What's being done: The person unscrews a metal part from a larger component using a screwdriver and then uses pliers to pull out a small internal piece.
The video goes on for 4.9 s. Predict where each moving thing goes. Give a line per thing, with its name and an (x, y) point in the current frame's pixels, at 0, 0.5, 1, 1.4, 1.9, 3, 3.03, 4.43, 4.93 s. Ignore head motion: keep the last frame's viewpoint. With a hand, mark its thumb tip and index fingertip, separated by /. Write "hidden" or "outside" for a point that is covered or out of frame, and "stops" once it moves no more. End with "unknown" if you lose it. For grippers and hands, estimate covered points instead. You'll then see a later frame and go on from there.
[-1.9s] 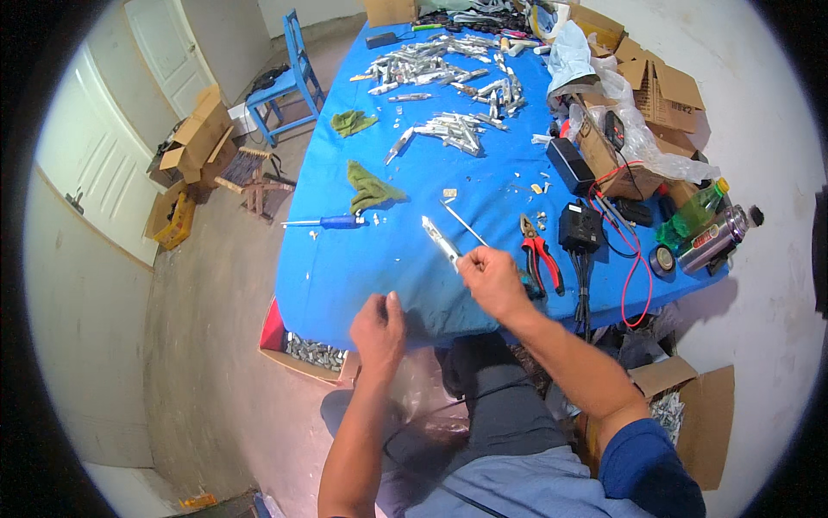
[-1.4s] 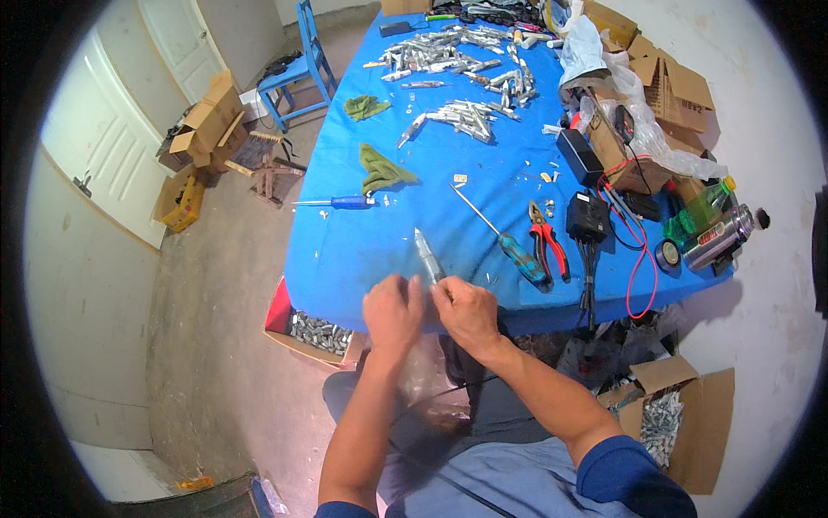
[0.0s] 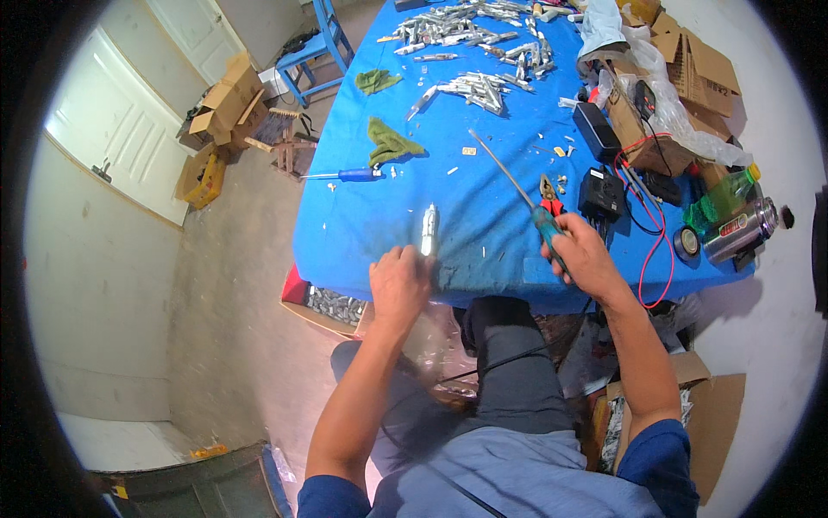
teal-handled screwdriver: (536, 210) (536, 281) (531, 276) (527, 274) (524, 260) (527, 275) (528, 275) (541, 272) (530, 270)
right hand: (551, 238)/(549, 233) (559, 298)/(552, 276) (555, 286)/(546, 271) (557, 276)/(543, 270) (554, 275)/(545, 257) (555, 286)/(545, 271) (554, 286)/(544, 270) (572, 287)/(561, 267) (557, 283)/(546, 264)

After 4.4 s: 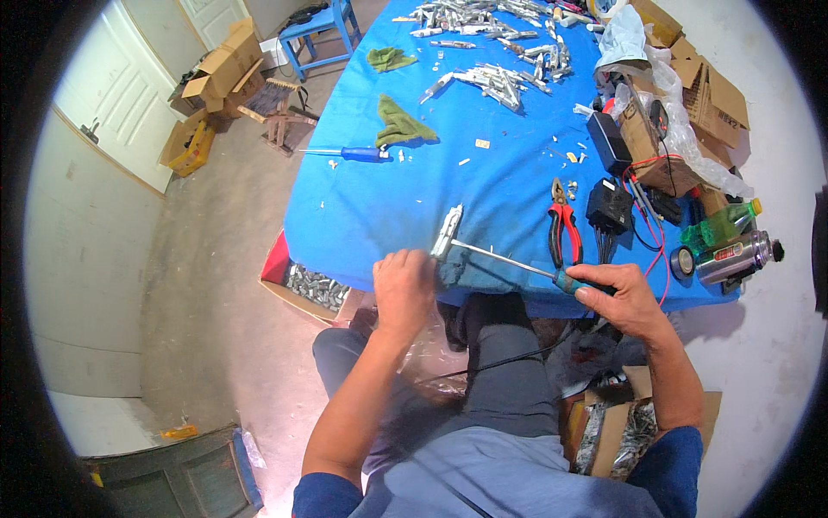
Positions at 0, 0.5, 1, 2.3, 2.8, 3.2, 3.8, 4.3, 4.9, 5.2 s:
silver metal cylindrical component: (445, 237) (443, 235) (440, 235) (441, 241) (440, 242) (442, 239) (464, 258) (463, 256) (439, 252) (441, 251)
teal-handled screwdriver: (555, 277) (541, 274) (536, 272) (539, 278) (538, 290) (547, 251) (487, 241) (487, 240) (530, 288) (532, 289)
left hand: (430, 264)/(424, 260) (428, 263)/(422, 258) (427, 263)/(421, 264) (416, 267)/(414, 259) (418, 264)/(413, 258) (420, 263)/(414, 262) (469, 295)/(462, 297) (469, 293)/(462, 293) (411, 274)/(400, 274) (429, 280)/(413, 278)
right hand: (579, 295)/(570, 273) (564, 289)/(554, 269) (556, 290)/(548, 266) (556, 299)/(550, 276) (562, 305)/(553, 284) (558, 274)/(555, 258) (473, 275)/(479, 266) (475, 273)/(481, 265) (546, 308)/(543, 282) (554, 309)/(546, 284)

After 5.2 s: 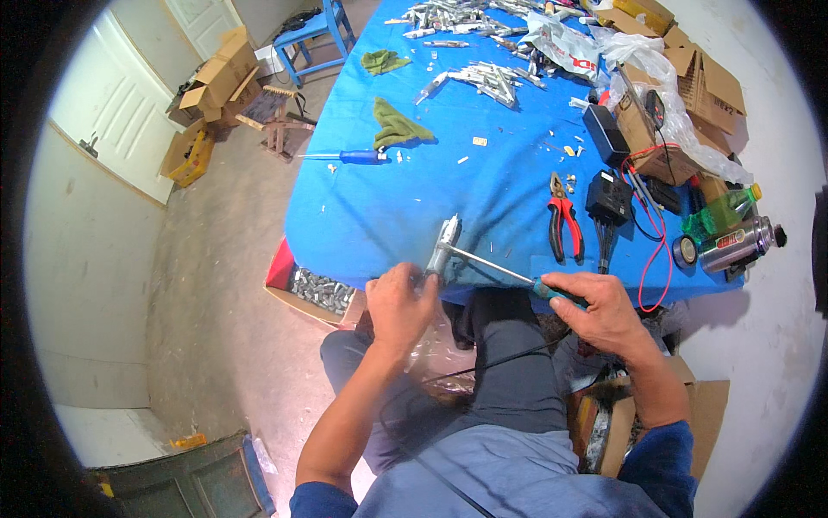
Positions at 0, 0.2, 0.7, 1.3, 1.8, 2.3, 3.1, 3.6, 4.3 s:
teal-handled screwdriver: (534, 284) (541, 282) (534, 272) (523, 288) (538, 267) (539, 258) (537, 272) stops
right hand: (556, 303)/(548, 278) (565, 301)/(555, 279) (557, 279)/(544, 268) (539, 299)/(533, 284) (555, 291)/(549, 263) (562, 268)/(551, 250) (560, 292)/(548, 265) stops

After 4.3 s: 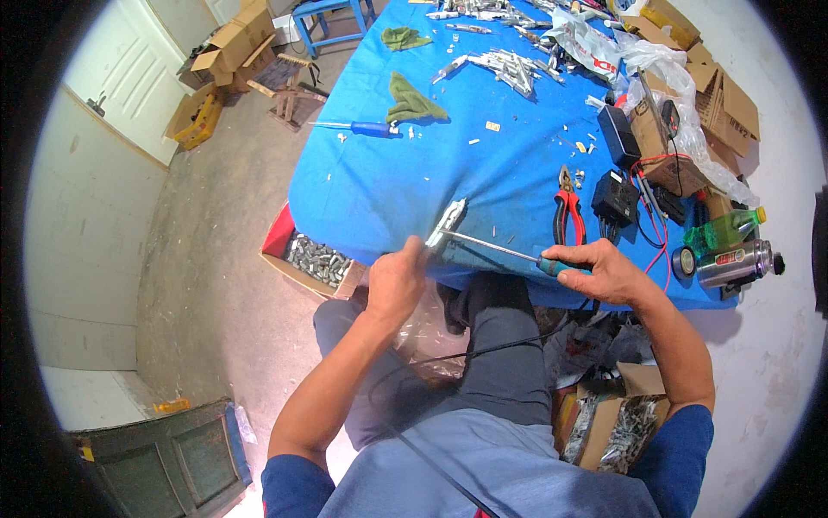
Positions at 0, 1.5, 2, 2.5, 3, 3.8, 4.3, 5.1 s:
silver metal cylindrical component: (444, 228) (441, 220) (450, 229) (447, 235) (448, 233) (444, 228) (448, 233) (440, 256)
teal-handled screwdriver: (540, 262) (525, 279) (512, 241) (471, 226) (484, 219) (464, 205) (467, 205) (471, 222)
left hand: (424, 253)/(416, 252) (426, 248)/(413, 249) (450, 261)/(433, 265) (474, 277)/(463, 270) (481, 268)/(469, 276) (428, 216)/(413, 212) (434, 239)/(423, 221) (426, 268)/(411, 251)
right hand: (560, 280)/(545, 258) (540, 302)/(522, 271) (500, 273)/(504, 256) (469, 253)/(484, 234) (476, 245)/(483, 231) (480, 231)/(476, 202) (485, 231)/(478, 199) (476, 250)/(483, 221)

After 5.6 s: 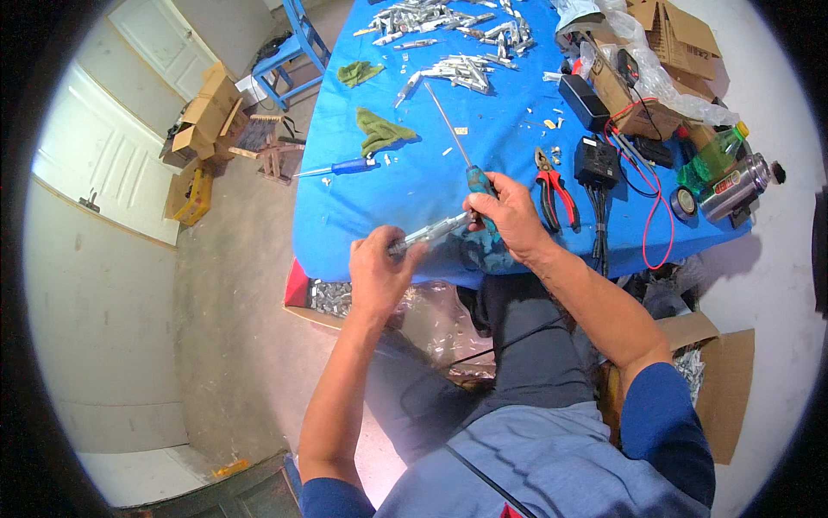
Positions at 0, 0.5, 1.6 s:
silver metal cylindrical component: (432, 233) (349, 237) (438, 226)
teal-handled screwdriver: (472, 170) (373, 165) (540, 275)
left hand: (423, 249)/(399, 240) (345, 256)/(329, 255) (433, 241)/(417, 237)
right hand: (469, 201)/(465, 191) (386, 205)/(381, 177) (566, 294)/(548, 267)

